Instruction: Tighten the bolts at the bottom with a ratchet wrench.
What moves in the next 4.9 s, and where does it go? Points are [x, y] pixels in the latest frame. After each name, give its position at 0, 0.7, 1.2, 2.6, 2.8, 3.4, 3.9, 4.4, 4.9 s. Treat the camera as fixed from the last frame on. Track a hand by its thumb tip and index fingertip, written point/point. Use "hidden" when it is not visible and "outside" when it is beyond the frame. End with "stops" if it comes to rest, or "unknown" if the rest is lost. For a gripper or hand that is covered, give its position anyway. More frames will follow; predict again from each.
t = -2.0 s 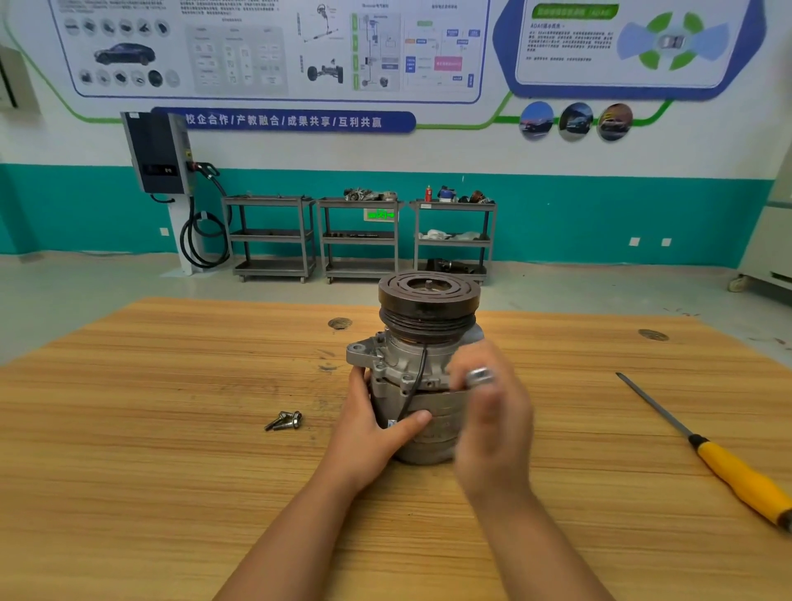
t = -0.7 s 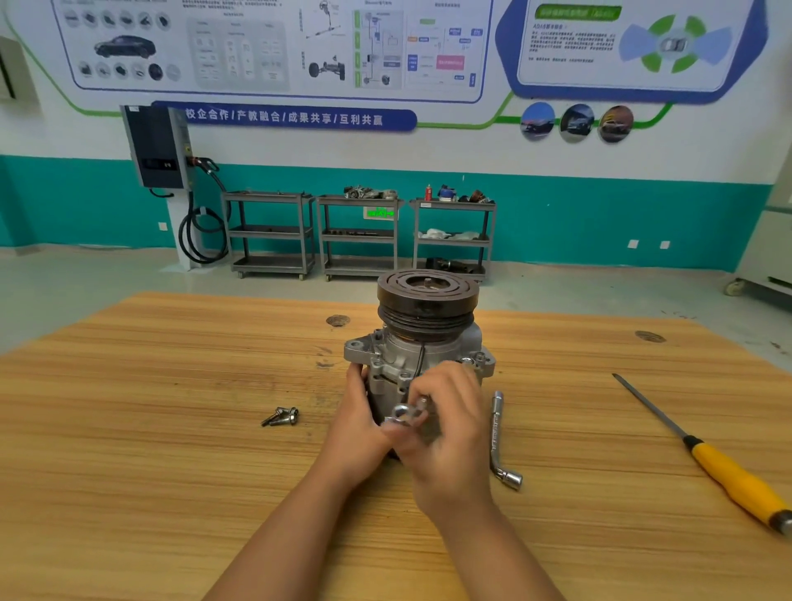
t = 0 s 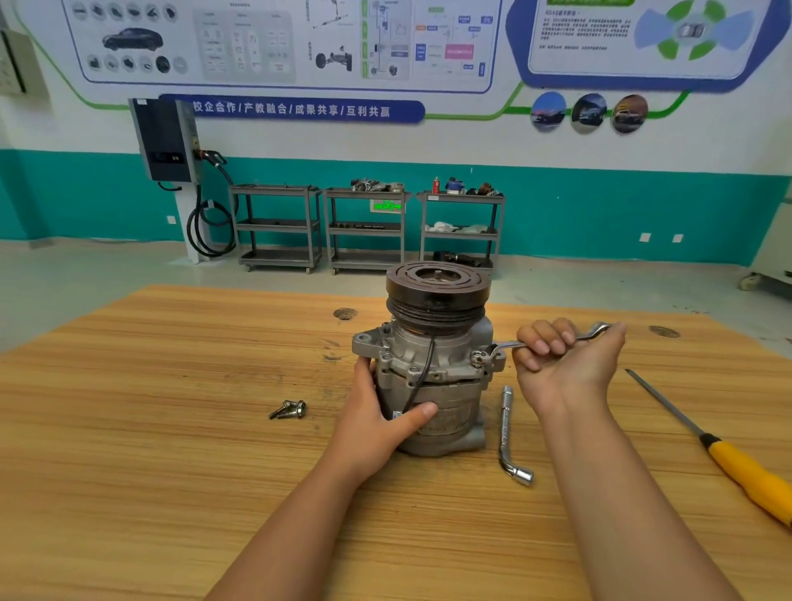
silver combination wrench: [542, 342] [546, 349] [496, 396] [528, 396] [441, 390] [545, 319] [544, 349] [505, 399] [552, 327]
right hand: [622, 318]/[571, 339] [632, 331]/[574, 349] [520, 420]/[458, 408] [611, 423]/[506, 405] [406, 398]/[407, 400] [625, 280]/[575, 315] [635, 334]/[574, 352] [552, 422]/[474, 406] [661, 300]/[572, 336]

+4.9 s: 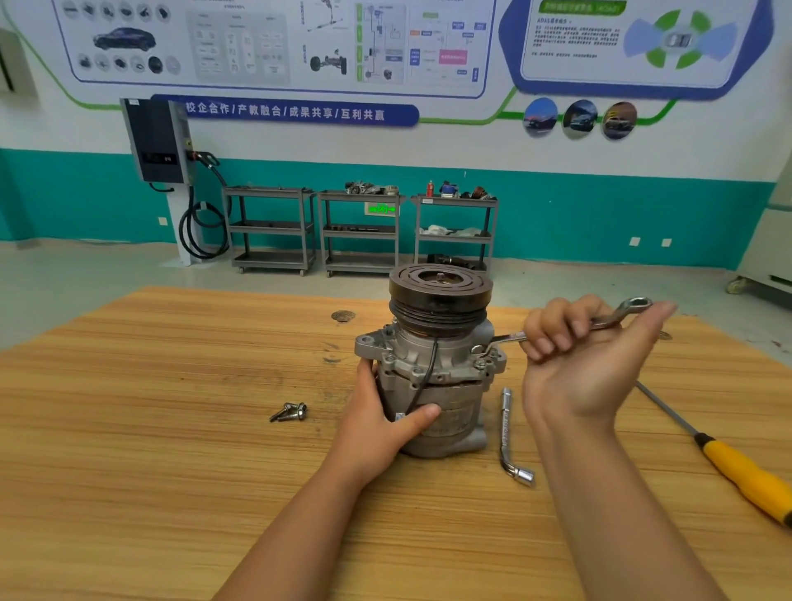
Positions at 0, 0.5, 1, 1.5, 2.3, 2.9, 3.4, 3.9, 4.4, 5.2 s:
silver combination wrench: [554, 330] [536, 344] [556, 366] [512, 400] [547, 341] [544, 353] [541, 397] [410, 364] [544, 330] [548, 357]
left hand: [439, 406]/[394, 352] [438, 405]/[390, 349] [439, 403]/[390, 348] [439, 406]/[391, 350] [440, 406]/[392, 349] [437, 405]/[391, 348] [437, 407]/[392, 351] [421, 385]/[421, 363] [436, 406]/[405, 354] [450, 422]/[396, 352]
right hand: [660, 303]/[574, 338] [611, 323]/[569, 341] [663, 371]/[580, 374] [563, 418]/[479, 408] [636, 305]/[575, 339] [634, 339]/[576, 356] [629, 421]/[519, 412] [349, 352]/[383, 374] [627, 289]/[569, 328] [640, 340]/[582, 358]

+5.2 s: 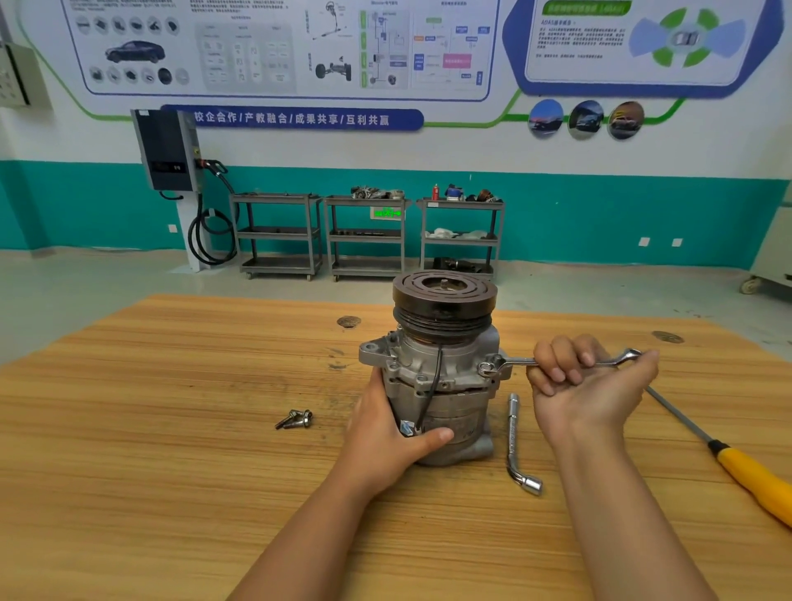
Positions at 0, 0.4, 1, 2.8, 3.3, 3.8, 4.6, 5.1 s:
silver combination wrench: [554, 363] [540, 409] [532, 349] [451, 395] [551, 333] [542, 346] [508, 413] [487, 343]
right hand: [650, 346]/[589, 365] [634, 421]/[537, 429] [595, 298]/[509, 364] [422, 404]/[412, 422] [669, 285]/[564, 332] [609, 305]/[577, 331] [539, 445]/[479, 437] [518, 296]/[462, 360]

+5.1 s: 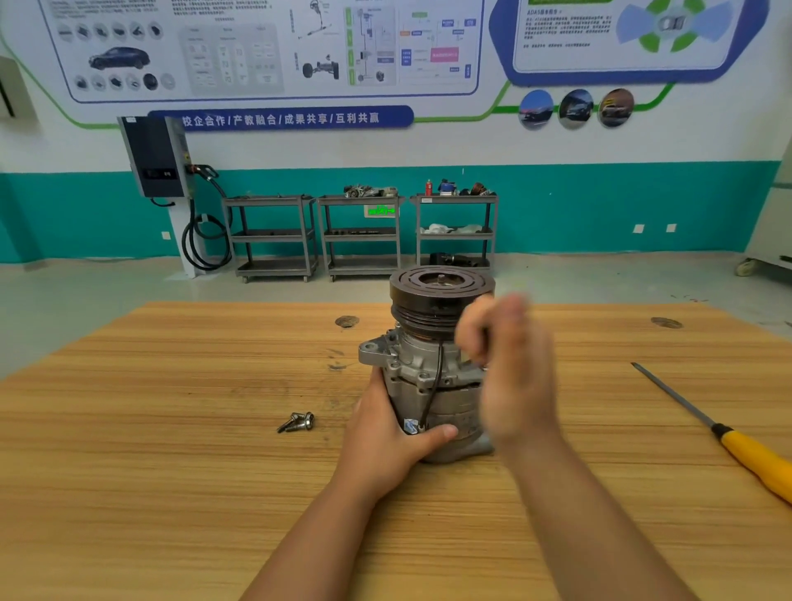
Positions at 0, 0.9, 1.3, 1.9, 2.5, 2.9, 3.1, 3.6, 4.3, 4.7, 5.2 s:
silver combination wrench: [486, 337] [559, 363] [541, 402] [505, 359] [550, 343] [539, 338] [557, 354] [484, 401] [557, 334] [550, 342] [561, 362]
right hand: [516, 288]/[463, 355] [656, 344]/[598, 375] [636, 406]/[539, 429] [539, 338]/[479, 361] [633, 316]/[575, 330] [613, 305]/[561, 319] [651, 338]/[582, 344] [486, 415]/[457, 426] [652, 288]/[582, 325] [623, 309]/[579, 330] [660, 344]/[594, 359]

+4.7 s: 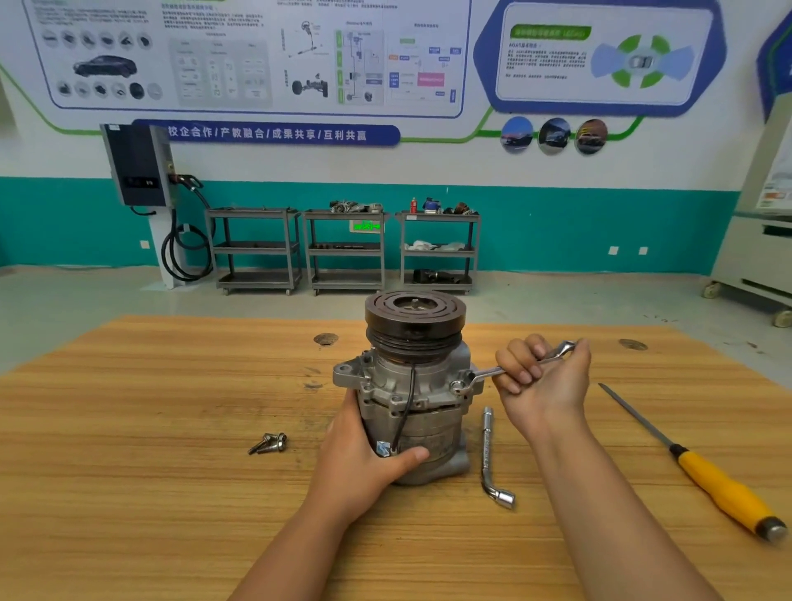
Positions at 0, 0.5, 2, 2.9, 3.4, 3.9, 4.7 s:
silver combination wrench: [517, 366] [526, 385] [520, 364] [530, 412] [421, 420] [513, 345] [524, 378]
left hand: [429, 449]/[381, 379] [430, 452]/[390, 383] [429, 453]/[386, 381] [433, 454]/[386, 381] [406, 452]/[384, 405] [435, 452]/[388, 381] [436, 443]/[367, 376]
right hand: [585, 335]/[542, 355] [617, 369]/[555, 384] [597, 327]/[551, 359] [633, 408]/[542, 428] [376, 430]/[386, 434] [603, 311]/[515, 352] [599, 351]/[553, 373]

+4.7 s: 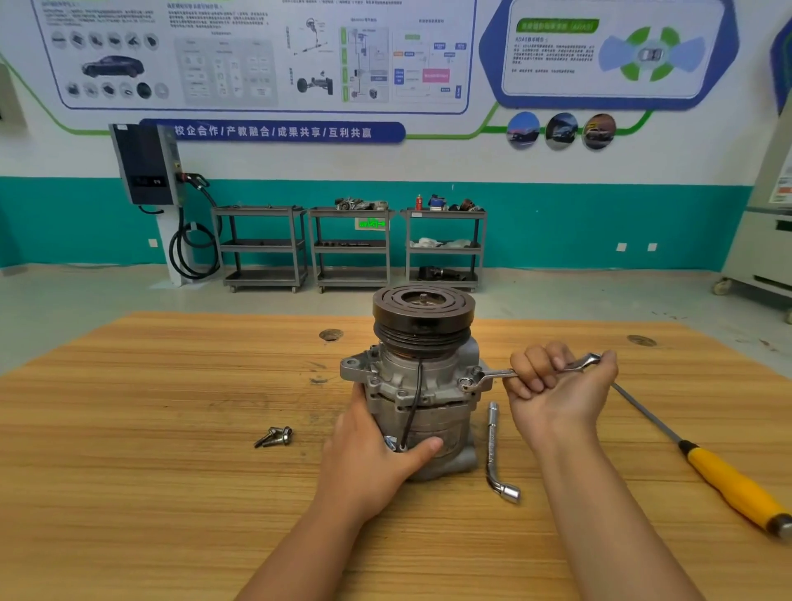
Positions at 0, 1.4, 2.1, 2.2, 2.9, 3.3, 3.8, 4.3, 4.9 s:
silver combination wrench: [530, 372] [522, 344] [531, 359] [525, 358] [534, 376] [523, 410] [552, 422] [537, 437] [537, 437]
left hand: [441, 437]/[372, 370] [446, 440]/[367, 375] [443, 441]/[361, 373] [443, 441]/[361, 373] [442, 440]/[359, 371] [450, 434]/[349, 383] [421, 462]/[365, 413] [334, 452]/[336, 435] [310, 440]/[305, 434]
right hand: [606, 345]/[559, 367] [591, 295]/[518, 335] [600, 332]/[559, 345] [589, 327]/[548, 340] [614, 354]/[561, 365] [544, 386]/[508, 414] [588, 399]/[578, 415] [571, 421]/[559, 430] [570, 420]/[556, 427]

